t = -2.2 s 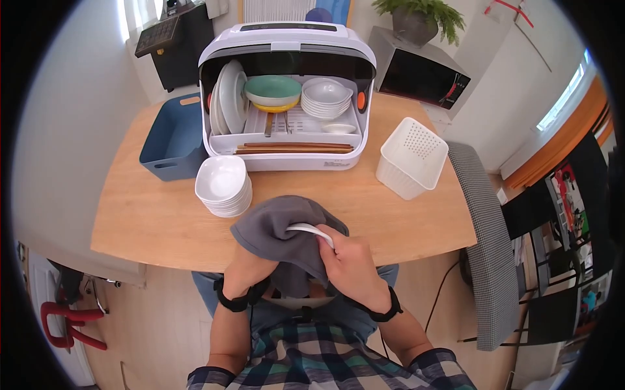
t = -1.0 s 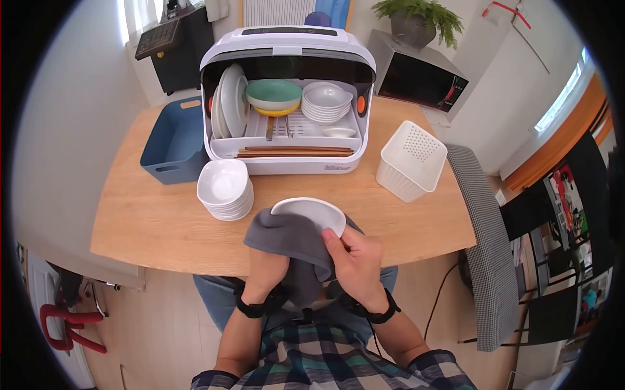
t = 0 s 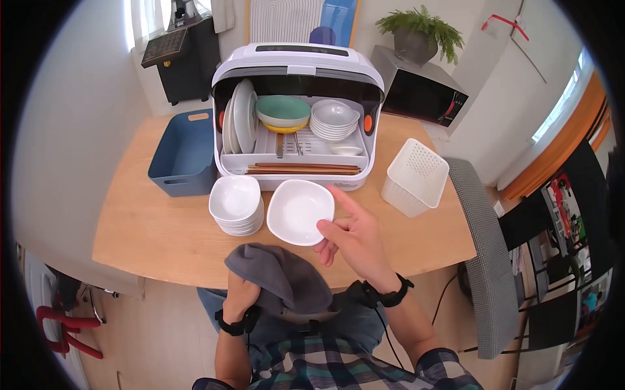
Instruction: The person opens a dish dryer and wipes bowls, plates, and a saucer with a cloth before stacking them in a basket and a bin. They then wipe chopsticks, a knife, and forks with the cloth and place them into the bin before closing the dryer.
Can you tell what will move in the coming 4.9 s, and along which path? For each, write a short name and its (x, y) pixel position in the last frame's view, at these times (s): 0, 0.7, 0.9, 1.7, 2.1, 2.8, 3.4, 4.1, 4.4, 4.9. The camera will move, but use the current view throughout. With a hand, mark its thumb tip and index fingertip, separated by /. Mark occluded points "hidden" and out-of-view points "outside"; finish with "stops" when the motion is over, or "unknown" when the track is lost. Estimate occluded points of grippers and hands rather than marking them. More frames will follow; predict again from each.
gray cloth: (280, 277) (277, 277) (277, 276) (278, 278) (278, 279) (266, 268) (302, 267) (304, 260) (301, 261) (307, 265)
white square dish: (300, 212) (233, 196) stops
white square dish: (333, 112) (333, 112) (333, 112) (333, 113) (333, 113) (311, 257) (330, 267) (331, 255) (334, 250) (329, 244)
left hand: (265, 262)/(268, 253) (269, 267)/(272, 257) (269, 268)/(272, 259) (269, 270)/(273, 260) (269, 270)/(273, 260) (259, 255)/(261, 244) (308, 258)/(313, 243) (314, 259)/(317, 241) (314, 253)/(316, 237) (311, 253)/(310, 235)
right hand: (324, 219)/(326, 193) (251, 192)/(252, 172) (283, 150)/(281, 158) (342, 122)/(342, 130) (344, 120)/(342, 125) (332, 258)/(339, 266) (341, 261)/(329, 249) (342, 259)/(335, 248) (344, 254)/(336, 240) (343, 252)/(340, 236)

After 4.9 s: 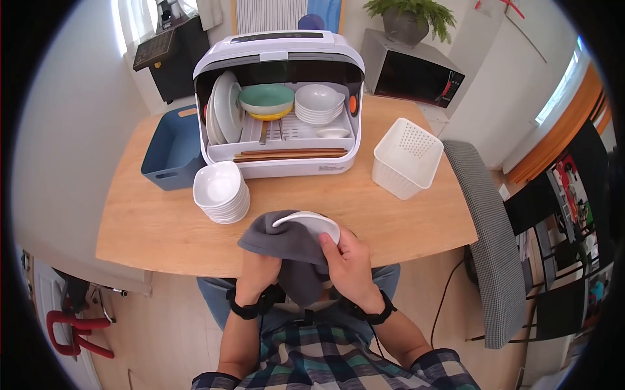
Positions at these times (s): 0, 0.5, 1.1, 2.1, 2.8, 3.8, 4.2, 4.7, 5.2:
gray cloth: (286, 250) (282, 248) (283, 244) (281, 248) (264, 265) (269, 264) (270, 265) (270, 265) (283, 256)
white square dish: (310, 228) (306, 232) (306, 227) (304, 223) (219, 181) stops
small white saucer: (333, 132) (333, 132) (333, 132) (333, 132) (333, 132) (328, 131) (328, 130) (330, 151) (310, 248)
left hand: (290, 238)/(289, 219) (288, 231)/(286, 219) (283, 226)/(284, 215) (273, 231)/(277, 220) (255, 256)/(262, 245) (254, 255)/(262, 249) (253, 255)/(261, 248) (244, 250)/(250, 244) (287, 243)/(293, 230)
right hand: (323, 235)/(320, 220) (317, 241)/(311, 231) (316, 237)/(312, 229) (319, 229)/(317, 220) (230, 178)/(234, 159) (343, 135)/(338, 129) (339, 130)/(335, 130) (345, 163)/(340, 163) (313, 253)/(307, 240)

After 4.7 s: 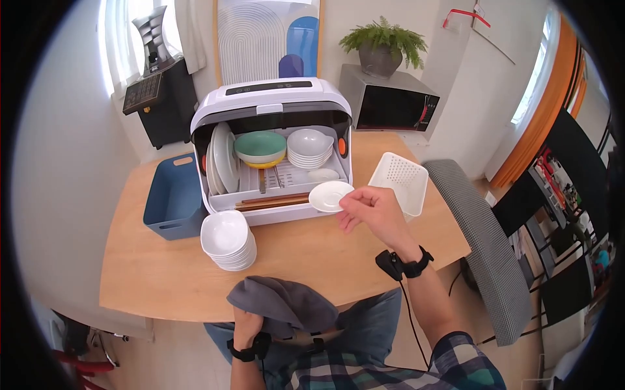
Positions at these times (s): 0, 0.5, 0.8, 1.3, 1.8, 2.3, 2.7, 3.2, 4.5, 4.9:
gray cloth: (283, 304) (297, 295) (301, 286) (300, 291) (297, 289) (301, 287) (298, 288) (299, 297) (284, 301) (290, 302)
small white saucer: (330, 196) (322, 285) (313, 266) (317, 274) (316, 264) (316, 268) (314, 272) (312, 280) (231, 232) (224, 232)
left hand: (257, 293)/(262, 287) (300, 283)/(303, 271) (295, 272)/(294, 261) (302, 277)/(298, 264) (300, 277)/(295, 260) (304, 275)/(301, 261) (297, 271)/(292, 257) (293, 279)/(294, 268) (281, 291)/(286, 282) (281, 292)/(286, 285)
right hand: (345, 206)/(340, 207) (326, 289)/(318, 278) (325, 271)/(320, 262) (330, 277)/(329, 270) (328, 277)/(327, 273) (321, 276)/(320, 270) (322, 279)/(321, 276) (314, 282)/(316, 285) (241, 223)/(240, 212) (261, 204)/(261, 201)

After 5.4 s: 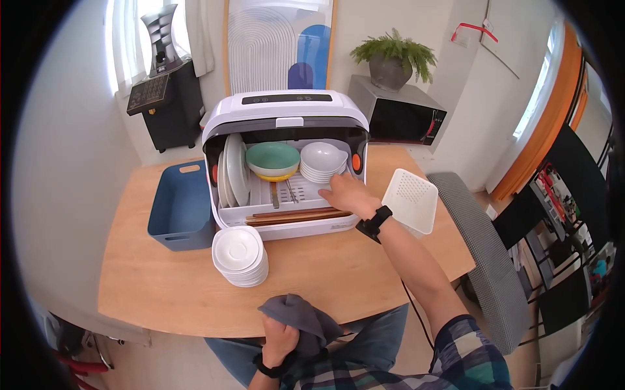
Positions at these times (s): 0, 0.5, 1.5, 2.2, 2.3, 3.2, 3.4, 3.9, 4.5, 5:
gray cloth: (305, 320) (300, 319) (307, 316) (309, 309) (305, 304) (314, 307) (306, 301) (306, 300) (316, 308) (307, 299)
small white saucer: hidden hidden (315, 285) (328, 298) (324, 294) (323, 280) (327, 293) (328, 287) (322, 282) (329, 291)
left hand: (295, 311)/(300, 304) (296, 312)/(301, 304) (293, 290)/(293, 278) (304, 291)/(306, 283) (303, 289)/(305, 281) (312, 289)/(310, 279) (303, 287)/(300, 275) (303, 285)/(304, 275) (314, 289)/(312, 281) (307, 285)/(307, 276)
right hand: (323, 192)/(336, 190) (326, 191)/(334, 181) (338, 307)/(326, 301) (334, 296)/(330, 303) (332, 297)/(324, 303) (338, 291)/(328, 286) (337, 297)/(329, 290) (337, 299)/(330, 289) (339, 294)/(334, 286) (336, 306)/(334, 296)

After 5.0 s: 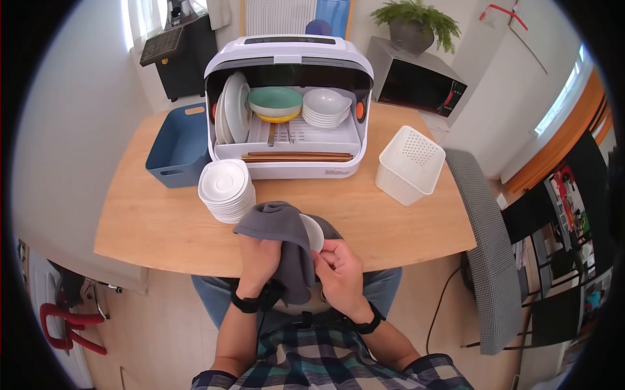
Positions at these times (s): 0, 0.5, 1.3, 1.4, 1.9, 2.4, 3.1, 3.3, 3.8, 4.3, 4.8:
gray cloth: (283, 239) (296, 250) (275, 259) (277, 261) (277, 262) (279, 262) (284, 263) (283, 262) (282, 260) (254, 241) (288, 248)
small white saucer: (309, 234) (311, 231) (307, 230) (295, 215) (219, 173) (222, 181) stops
white round bowl with tab handle: (326, 101) (326, 101) (326, 101) (326, 101) (326, 101) (326, 101) (326, 101) (325, 102) (320, 94) (318, 226) (325, 242)
left hand: (284, 222)/(287, 214) (298, 231)/(298, 219) (263, 236)/(273, 231) (257, 240)/(267, 235) (269, 257)/(280, 245) (269, 257)/(279, 244) (271, 254)/(281, 245) (271, 254)/(280, 245) (270, 251)/(278, 244) (223, 242)/(244, 227) (303, 253)/(308, 228)
right hand: (314, 251)/(313, 241) (323, 237)/(328, 232) (322, 227)/(321, 230) (313, 207)/(312, 210) (231, 161)/(237, 154) (238, 167)/(245, 159) (333, 120)/(329, 114) (333, 117)/(329, 110) (334, 104)/(333, 112) (351, 213)/(344, 200) (336, 253)/(324, 237)

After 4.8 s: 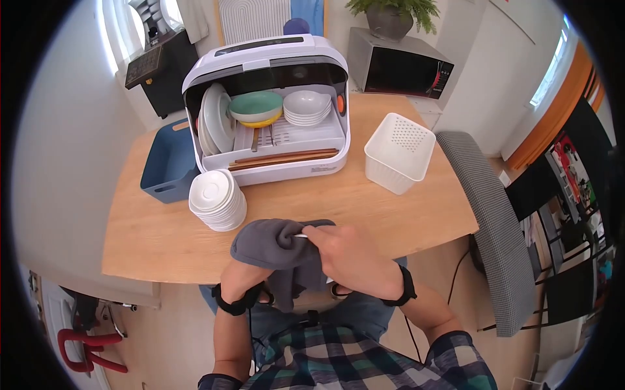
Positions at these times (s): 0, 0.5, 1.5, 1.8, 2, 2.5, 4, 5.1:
gray cloth: (276, 251) (269, 259) (272, 250) (270, 251) (283, 253) (277, 253) (276, 243) (257, 288)
white round bowl with tab handle: (311, 242) (304, 252) (296, 232) (296, 235) (299, 230) (309, 240) (309, 230) (276, 210)
left hand: (292, 254)/(294, 229) (289, 249)/(291, 233) (278, 240)/(279, 225) (282, 240)/(285, 227) (285, 239)/(284, 224) (291, 243)/(292, 227) (295, 230)/(296, 218) (234, 287)/(228, 266)
right hand: (324, 251)/(310, 237) (320, 252)/(307, 235) (322, 236)/(315, 220) (321, 238)/(314, 224) (324, 237)/(322, 218) (323, 243)/(313, 225) (329, 235)/(324, 219) (296, 199)/(301, 189)

